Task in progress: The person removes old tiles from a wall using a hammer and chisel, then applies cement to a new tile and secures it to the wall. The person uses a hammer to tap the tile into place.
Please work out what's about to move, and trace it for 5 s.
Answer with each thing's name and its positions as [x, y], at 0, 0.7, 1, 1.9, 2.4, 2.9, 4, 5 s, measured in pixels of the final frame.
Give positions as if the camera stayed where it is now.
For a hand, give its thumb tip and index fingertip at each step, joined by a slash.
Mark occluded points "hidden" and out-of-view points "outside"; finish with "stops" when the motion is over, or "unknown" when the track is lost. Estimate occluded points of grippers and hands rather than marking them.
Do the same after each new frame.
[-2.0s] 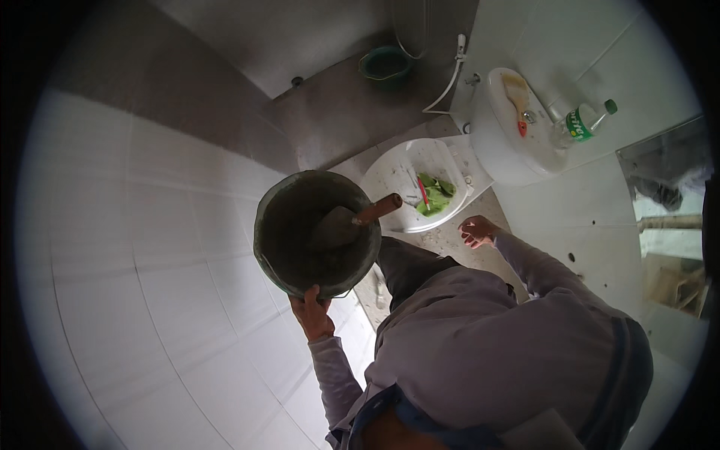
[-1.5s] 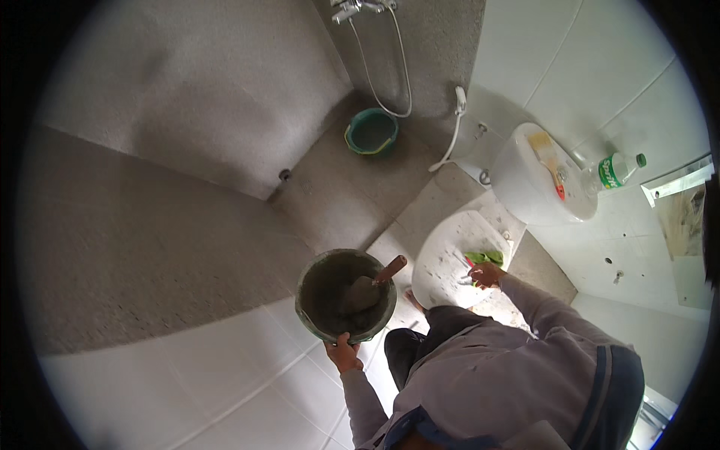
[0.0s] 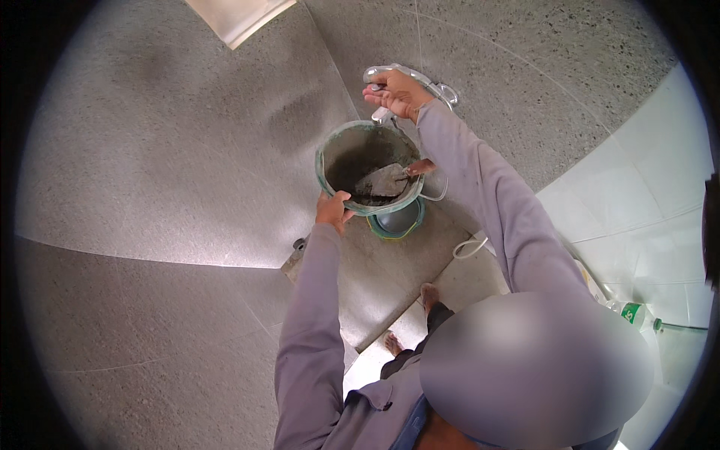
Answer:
green bucket of mortar: [369, 168] [371, 174] [365, 211] [476, 365] [491, 392] [492, 399] outside outside
wooden-handled trowel: [396, 177] [399, 180] [394, 223] [479, 390] [490, 424] [483, 422] outside outside
left hand: [348, 193]/[340, 187] [345, 201]/[339, 193] [336, 247]/[329, 230] [433, 379]/[438, 363] [458, 396]/[464, 380] [468, 395]/[477, 381] [555, 446]/[560, 441] [573, 440]/[572, 439]
right hand: [372, 76]/[370, 80] [376, 92]/[371, 78] [416, 231]/[420, 221] [475, 410]/[479, 399] [464, 447]/[483, 439] [460, 437]/[474, 429] outside [546, 449]/[545, 449]

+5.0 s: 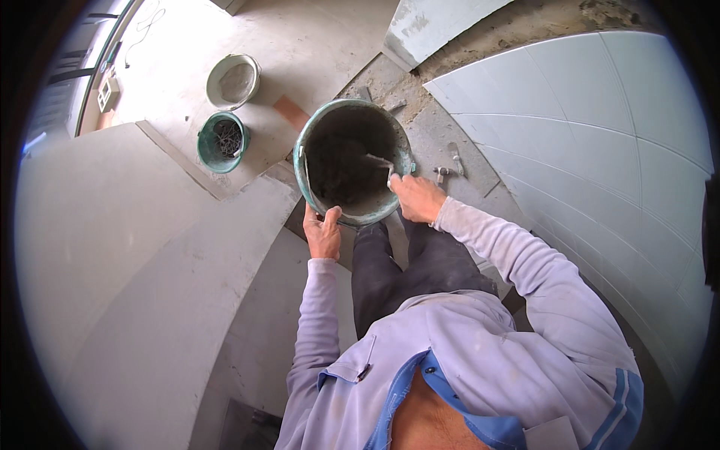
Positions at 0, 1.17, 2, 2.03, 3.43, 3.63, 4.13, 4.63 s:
green bucket of mortar: [353, 162] [327, 79] [329, 78] [329, 79] [326, 89] [326, 88] [329, 88] [329, 82]
wooden-handled trowel: [385, 164] [325, 60] [346, 68] [346, 66] [346, 100] [345, 100] [345, 102] [344, 79]
left hand: [338, 208]/[327, 193] [304, 77]/[301, 74] [303, 62]/[301, 59] [303, 62]/[301, 59] [303, 83]/[302, 78] [300, 81]/[301, 79] [300, 81]/[302, 78] [304, 68]/[305, 64]
right hand: [406, 197]/[403, 186] [341, 70]/[338, 65] [364, 84]/[357, 77] [363, 83]/[356, 77] [355, 103]/[358, 105] [354, 105]/[356, 106] [354, 105]/[354, 106] [366, 89]/[359, 83]

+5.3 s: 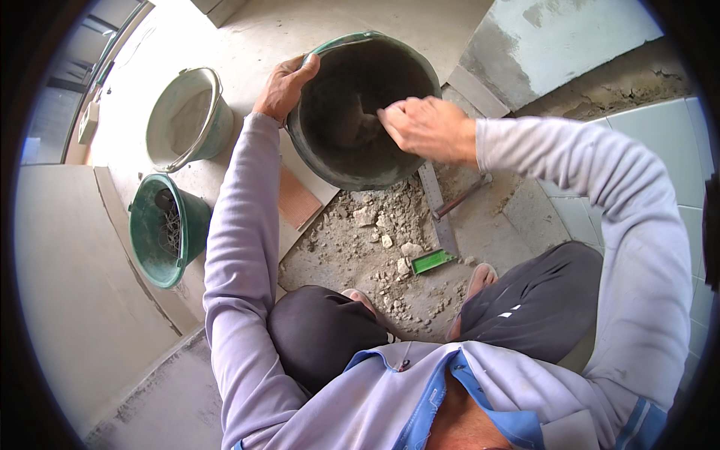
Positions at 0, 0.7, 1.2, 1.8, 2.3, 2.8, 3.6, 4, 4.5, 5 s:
green bucket of mortar: [363, 110] [353, 105] [333, 106] stops
wooden-handled trowel: [370, 120] [390, 108] [363, 80] [348, 87] [356, 112] [358, 117] [355, 116] [372, 35] [401, 92] [442, 97]
rectangular tile with terracotta back: [296, 198] [296, 198] [296, 198] [271, 192] [266, 193] [185, 174] [134, 178] [206, 147] hidden [154, 153]
left hand: [316, 57]/[321, 59] [295, 59]/[301, 62] [230, 86]/[257, 95] [305, 186]/[252, 177] [282, 181]/[270, 179] [219, 171]/[233, 141] [181, 177]/[202, 136] [210, 127]/[256, 92] [207, 84]/[264, 48] [199, 95]/[233, 62]
right hand: [413, 129]/[406, 116] [439, 128]/[437, 122] [420, 95]/[423, 93] [391, 86]/[396, 86] [378, 108]/[396, 103] [375, 103]/[387, 104] [406, 100]/[393, 113] [467, 114]/[434, 78] [456, 151]/[459, 112] [488, 139]/[488, 110]

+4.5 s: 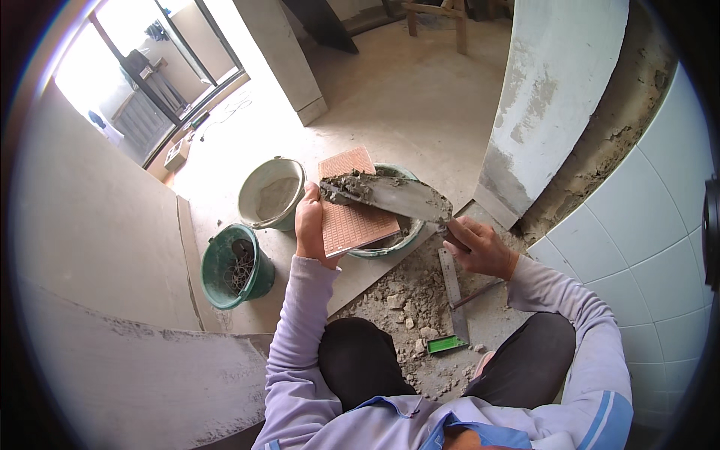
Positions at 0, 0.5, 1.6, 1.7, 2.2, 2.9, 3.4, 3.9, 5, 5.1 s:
wooden-handled trowel: [416, 205] [445, 208] [438, 179] [413, 188] [447, 193] [379, 193] [393, 213] [396, 221] [405, 174] [409, 181]
rectangular tile with terracotta back: [357, 202] [316, 202] [333, 208] [345, 214] [322, 206] [295, 222] [319, 227] [324, 224] [343, 198] [348, 192]
left hand: [310, 180]/[343, 169] [302, 184]/[324, 170] [321, 193]/[340, 188] [331, 194]/[351, 190] [316, 198]/[337, 189] [283, 219]/[300, 208] [307, 230]/[318, 219] [305, 230]/[318, 220] [326, 189]/[344, 181] [322, 184]/[342, 174]
right hand: [453, 244]/[447, 216] [480, 236]/[469, 214] [489, 227]/[478, 208] [477, 211]/[463, 211] [495, 232]/[483, 223] [412, 188]/[418, 185] [404, 199]/[404, 202] [412, 210]/[424, 209] [443, 220]/[434, 190] [441, 232]/[435, 200]

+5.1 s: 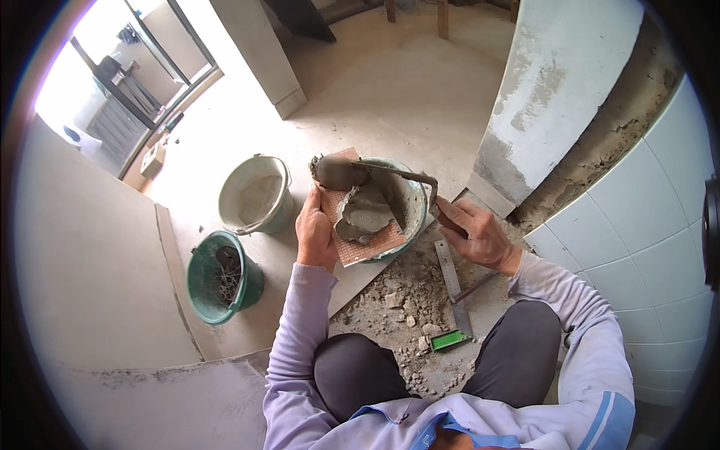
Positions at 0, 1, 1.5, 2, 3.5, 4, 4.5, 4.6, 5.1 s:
wooden-handled trowel: [408, 177] [453, 166] [471, 156] [463, 191] [438, 223] [492, 212] [458, 173] [460, 182] [484, 171]
rectangular tile with terracotta back: [359, 208] [380, 219] [380, 217] [378, 221] [356, 203] [359, 210] [372, 213] stops
left hand: [312, 186]/[333, 172] [335, 181]/[366, 192] [334, 180]/[369, 186] [339, 183]/[372, 184] [321, 188]/[347, 180] [324, 187]/[350, 175] [336, 182]/[358, 178] [336, 185]/[357, 185] [334, 184]/[360, 184]
right hand: [446, 230]/[439, 197] [515, 191]/[501, 171] [516, 207]/[506, 170] [521, 242]/[506, 208] [471, 256]/[475, 231] [508, 254]/[511, 230] [506, 211]/[501, 206] [513, 210]/[507, 207] [542, 202]/[540, 195]

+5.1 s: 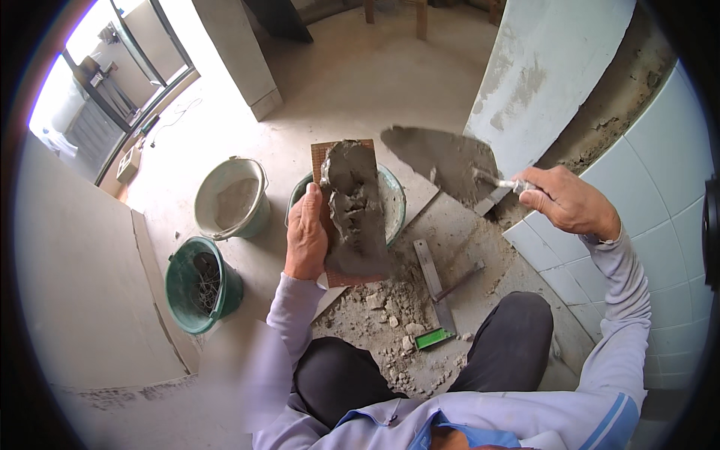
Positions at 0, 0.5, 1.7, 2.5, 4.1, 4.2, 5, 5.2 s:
wooden-handled trowel: [464, 169] [420, 173] [424, 261] [411, 198] [391, 246] stops
rectangular tile with terracotta back: [351, 214] [366, 230] [331, 208] [345, 213] [494, 232] [495, 233] [520, 233] [523, 231]
left hand: [313, 186]/[338, 185] [325, 189]/[342, 191] [293, 186]/[316, 177] [320, 210]/[325, 179] [483, 198]/[502, 203] [484, 202]/[502, 205] [499, 216]/[516, 210] [500, 214]/[517, 208]
right hand: [522, 198]/[519, 191] [486, 185]/[479, 185] [504, 257]/[495, 259] [477, 220]/[462, 218] [551, 271]/[554, 264] [558, 279]/[563, 272] [561, 288]/[561, 284] [555, 292]/[554, 289]

